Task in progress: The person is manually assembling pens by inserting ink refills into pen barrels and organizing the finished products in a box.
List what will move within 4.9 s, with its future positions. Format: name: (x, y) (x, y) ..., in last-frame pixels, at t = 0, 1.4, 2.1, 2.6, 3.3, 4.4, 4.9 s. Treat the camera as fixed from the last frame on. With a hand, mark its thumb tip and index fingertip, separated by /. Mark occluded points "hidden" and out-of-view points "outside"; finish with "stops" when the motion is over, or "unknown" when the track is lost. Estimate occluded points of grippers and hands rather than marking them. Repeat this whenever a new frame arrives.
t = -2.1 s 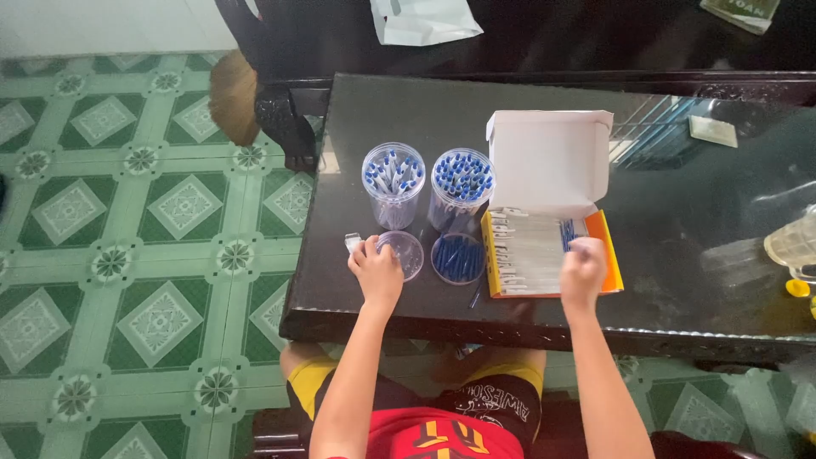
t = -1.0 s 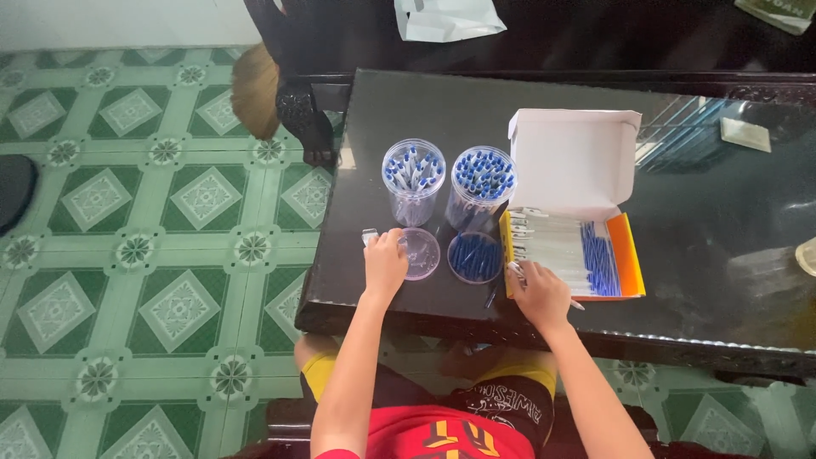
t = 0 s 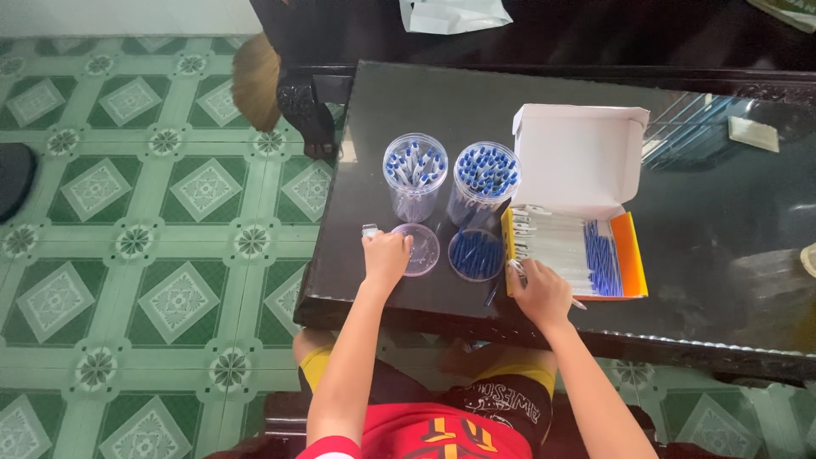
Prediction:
clear pen barrel with white clip: (541, 280) (487, 308) (465, 356) (468, 386) (469, 338) (461, 311) (469, 342)
blue ink refill: hidden hidden hidden hidden (598, 264) (503, 298) (527, 319)
left hand: (410, 237)/(403, 246) (470, 301)/(471, 294) (455, 323)/(468, 322) (469, 373)/(482, 366) (455, 314)/(464, 329) (481, 302)/(480, 302) (488, 338)/(491, 339)
right hand: (510, 270)/(521, 269) (476, 312)/(472, 290) (464, 331)/(447, 354) (473, 381)/(469, 379) (600, 271)/(597, 268) (503, 294)/(489, 303) (535, 312)/(527, 320)

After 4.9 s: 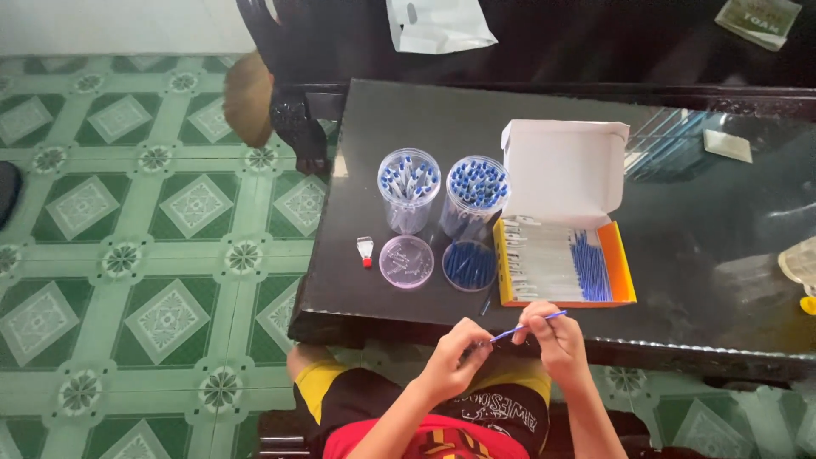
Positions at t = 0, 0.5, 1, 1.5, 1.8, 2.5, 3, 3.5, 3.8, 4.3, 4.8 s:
clear pen barrel with white clip: (469, 351) (462, 349) (415, 335) (421, 323) (425, 319) (425, 330) (416, 338) (410, 341) (409, 342) (407, 344) (411, 349)
blue ink refill: (525, 326) (490, 336) (429, 314) (440, 298) (445, 297) (453, 299) (453, 303) (448, 306) (450, 306) (448, 305) (441, 313)
blue pen plunger: hidden hidden hidden (464, 256) (477, 261) (499, 278) (498, 267) (492, 271) (492, 268) (492, 270) (461, 287)
left hand: (487, 347)/(490, 347) (475, 344)/(482, 335) (424, 328)/(432, 327) (434, 314)/(439, 309) (439, 308)/(446, 304) (440, 312)/(449, 309) (443, 314)/(451, 310) (438, 316)/(446, 311) stops
right hand: (532, 319)/(525, 328) (468, 351)/(474, 336) (468, 261)/(458, 253) (465, 255)/(462, 258) (480, 260)/(476, 260) (497, 296)/(482, 274) (495, 268)/(483, 262) (489, 272)/(476, 264) (486, 272)/(474, 264) (488, 271)/(476, 267) (450, 296)/(446, 292)

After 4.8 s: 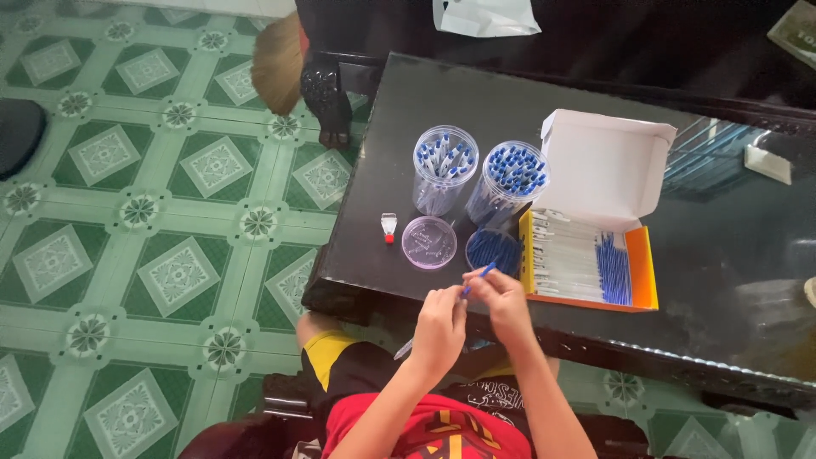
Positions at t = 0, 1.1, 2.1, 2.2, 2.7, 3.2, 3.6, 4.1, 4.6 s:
clear pen barrel with white clip: (427, 328) (438, 334) (474, 281) (477, 280) (498, 233) hidden hidden hidden hidden
blue pen plunger: (483, 273) hidden (487, 268) (488, 269) (542, 221) hidden hidden hidden hidden
clear pen barrel with white clip: hidden hidden hidden hidden hidden hidden hidden (599, 263) (538, 295)
left hand: (462, 301)/(464, 291) (483, 310)/(487, 287) (482, 287)/(481, 275) (482, 289)/(481, 284) (391, 252)/(373, 245) (411, 282)/(355, 246) (412, 281)/(355, 247) (412, 280)/(354, 247) (415, 250)/(414, 234)
right hand: (471, 280)/(467, 276) (488, 308)/(479, 308) (491, 269)/(491, 262) (487, 269)/(486, 261) (532, 223)/(530, 223) (483, 154)/(491, 140) (574, 247)/(584, 234) (582, 266)/(584, 262) (516, 303)/(521, 301)

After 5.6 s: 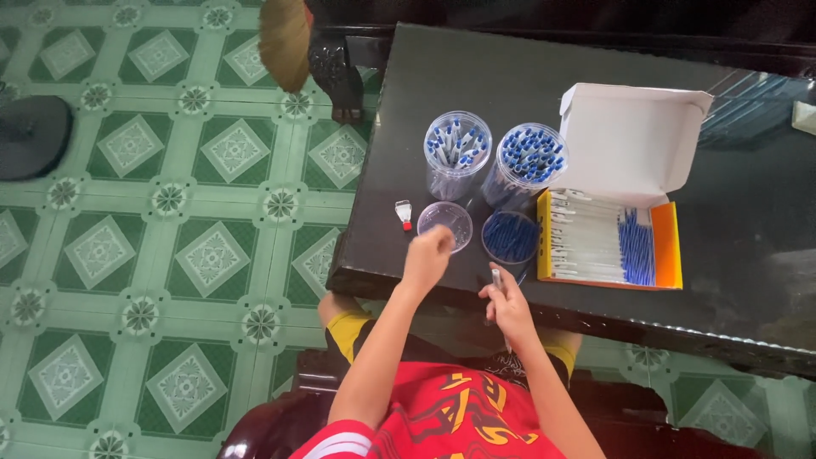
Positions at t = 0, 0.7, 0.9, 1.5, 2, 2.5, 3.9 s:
clear pen barrel with white clip: (501, 301) (495, 307) (497, 314) (477, 334) (470, 334) (451, 308) (491, 324)
blue ink refill: hidden hidden hidden hidden hidden (639, 252) (551, 310)
left hand: (452, 243)/(454, 240) (479, 278)/(489, 276) (481, 281)/(489, 278) (470, 287)/(477, 278) (473, 289)/(481, 283) (465, 283)/(471, 274) (509, 327)/(517, 322)
right hand: (493, 285)/(491, 263) (488, 293)/(480, 274) (486, 293)/(489, 271) (568, 267)/(570, 264) (631, 254)/(641, 253) (633, 252)/(637, 257) (566, 296)/(550, 309)

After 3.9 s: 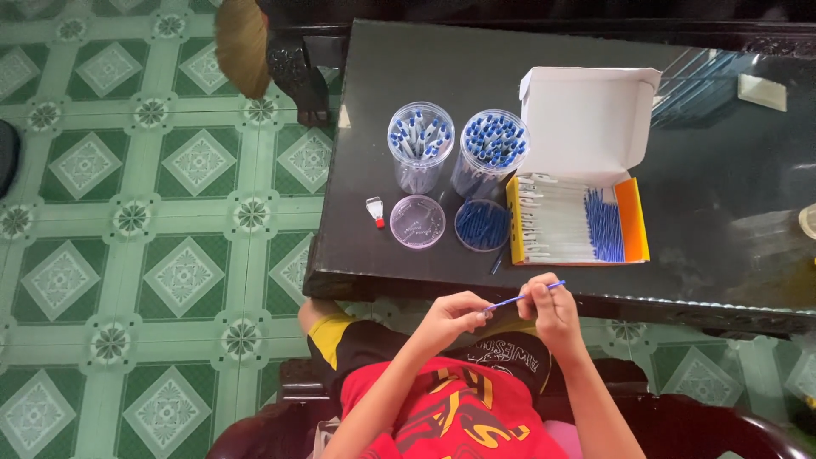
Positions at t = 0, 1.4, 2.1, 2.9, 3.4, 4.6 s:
clear pen barrel with white clip: (469, 316) (432, 302) (461, 269) (436, 296) (439, 298) (446, 315)
blue ink refill: (525, 296) (444, 290) (483, 256) hidden hidden hidden
blue pen plunger: hidden hidden (513, 243) (508, 282) (516, 296) hidden
left hand: (486, 317)/(494, 311) (438, 298)/(446, 290) (474, 265)/(483, 254) (483, 285)/(498, 283) (487, 294)/(499, 300) (492, 319)/(511, 284)
right hand: (539, 281)/(524, 295) (469, 225)/(464, 210) (524, 235)/(511, 220) (511, 282)/(499, 280) (520, 296)/(506, 295) (507, 282)/(475, 258)

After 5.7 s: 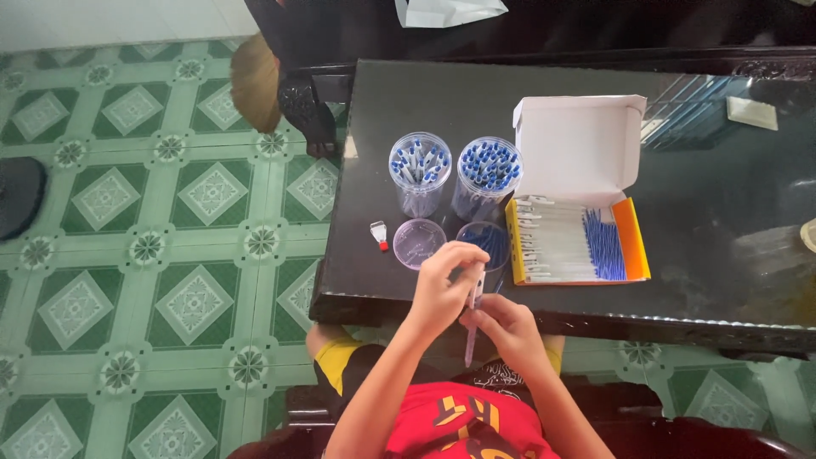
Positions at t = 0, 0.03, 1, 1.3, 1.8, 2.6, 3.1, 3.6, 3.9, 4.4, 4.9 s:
clear pen barrel with white clip: (474, 312) (475, 314) (477, 213) (452, 127) hidden hidden hidden hidden hidden hidden hidden
blue pen plunger: hidden hidden (519, 178) (473, 107) hidden hidden hidden hidden hidden hidden hidden
clear pen barrel with white clip: hidden hidden hidden hidden hidden hidden (564, 258) (550, 265) (466, 301) stops
left hand: (481, 265)/(489, 261) (481, 266)/(490, 263) (383, 251)/(373, 225) (386, 256)/(374, 230) (387, 257)/(377, 241) (421, 259)/(419, 250) (417, 255)/(416, 253) (409, 255)/(415, 241) (443, 270)/(445, 261) (442, 272)/(443, 262) (446, 279)/(454, 272)
right hand: (470, 313)/(465, 307) (473, 314)/(466, 307) (474, 210)/(516, 163) (454, 128)/(479, 93) (533, 196)/(531, 203) (568, 267)/(564, 250) (567, 263)/(570, 260) (542, 284)/(535, 276) (463, 313)/(459, 295) (466, 321)/(462, 299) (460, 318)/(457, 299)

